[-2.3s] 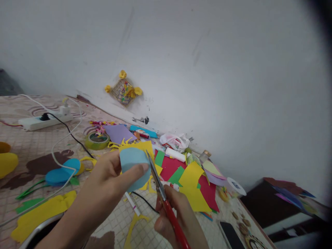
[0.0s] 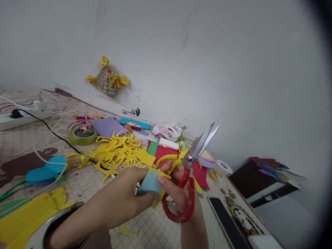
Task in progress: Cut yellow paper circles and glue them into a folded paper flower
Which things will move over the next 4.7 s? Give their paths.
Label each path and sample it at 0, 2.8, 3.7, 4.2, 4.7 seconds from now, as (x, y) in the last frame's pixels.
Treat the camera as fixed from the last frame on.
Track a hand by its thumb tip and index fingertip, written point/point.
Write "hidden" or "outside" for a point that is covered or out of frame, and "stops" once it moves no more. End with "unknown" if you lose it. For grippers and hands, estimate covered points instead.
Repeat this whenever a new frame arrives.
scissors with red and yellow handles: (188, 163) (147, 182) stops
light blue paper template: (150, 185) (117, 164) (114, 167) stops
yellow paper piece: (157, 184) (118, 155) (116, 157) stops
left hand: (158, 191)/(155, 198) (132, 156)/(129, 163) (132, 158)/(130, 168) stops
right hand: (159, 178)/(164, 173) (147, 215)/(138, 192) (142, 209)/(139, 191) (145, 217)/(146, 181) (145, 215)/(146, 184)

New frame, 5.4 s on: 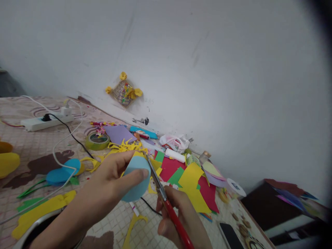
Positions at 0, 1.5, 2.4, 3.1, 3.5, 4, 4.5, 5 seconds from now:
scissors with red and yellow handles: (162, 194) (150, 193) (160, 191) (161, 193) (161, 193) (161, 192) (163, 197) (167, 201)
light blue paper template: (136, 178) (123, 161) (140, 178) (139, 178) (138, 178) (138, 178) (138, 187) (141, 193)
yellow paper piece: (139, 167) (133, 159) (142, 178) (142, 178) (140, 178) (140, 178) (143, 183) (145, 188)
left hand: (150, 174)/(144, 179) (135, 149)/(129, 157) (149, 166)/(141, 180) (149, 166)/(141, 180) (149, 165)/(139, 179) (148, 165)/(138, 179) (154, 174)/(140, 185) (154, 184)/(143, 189)
right hand: (161, 233)/(158, 203) (134, 221)/(143, 195) (155, 213)/(150, 204) (156, 212)/(153, 204) (157, 211)/(154, 198) (157, 214)/(155, 195) (165, 225)/(154, 203) (169, 230)/(161, 206)

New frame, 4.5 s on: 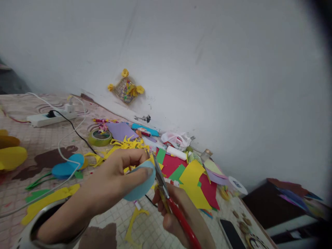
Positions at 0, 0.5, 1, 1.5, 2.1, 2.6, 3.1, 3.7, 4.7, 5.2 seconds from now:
scissors with red and yellow handles: (164, 192) (168, 195) (167, 196) (168, 195) (168, 195) (168, 195) (169, 195) (207, 189) (175, 193) (151, 191)
light blue paper template: (140, 180) (142, 186) (139, 187) (139, 186) (139, 187) (139, 186) (139, 187) (152, 194) (138, 151) (124, 146)
yellow paper piece: (144, 176) (147, 182) (143, 182) (143, 182) (144, 182) (144, 182) (143, 182) (161, 190) (144, 152) (132, 146)
left hand: (156, 168)/(141, 178) (155, 177)/(144, 182) (153, 179)/(143, 184) (154, 180)/(143, 184) (154, 178)/(144, 184) (155, 179)/(143, 184) (155, 178)/(145, 184) (163, 186)/(149, 195) (155, 157)/(147, 165) (143, 146)/(136, 156)
right hand: (166, 217)/(155, 197) (170, 222)/(162, 200) (165, 221)/(160, 202) (161, 218)/(159, 206) (166, 215)/(161, 209) (157, 222)/(158, 202) (163, 217)/(165, 210) (196, 206)/(193, 195) (167, 208)/(159, 193) (141, 207)/(135, 204)

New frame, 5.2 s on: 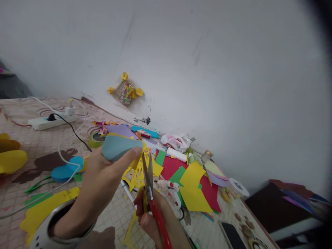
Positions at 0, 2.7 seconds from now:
light blue paper template: (121, 148) (172, 187)
yellow paper piece: (130, 148) (177, 200)
left hand: (140, 148)/(133, 158) (168, 179)/(161, 187)

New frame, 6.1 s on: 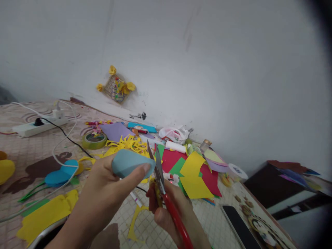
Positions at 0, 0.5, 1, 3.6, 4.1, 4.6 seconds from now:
scissors with red and yellow handles: (161, 187) (162, 187) (166, 196) (158, 233) stops
light blue paper template: hidden (131, 164) (140, 163) (115, 201) stops
right hand: (151, 220)/(148, 200) (156, 209)/(151, 199) (154, 208)/(164, 209) unknown

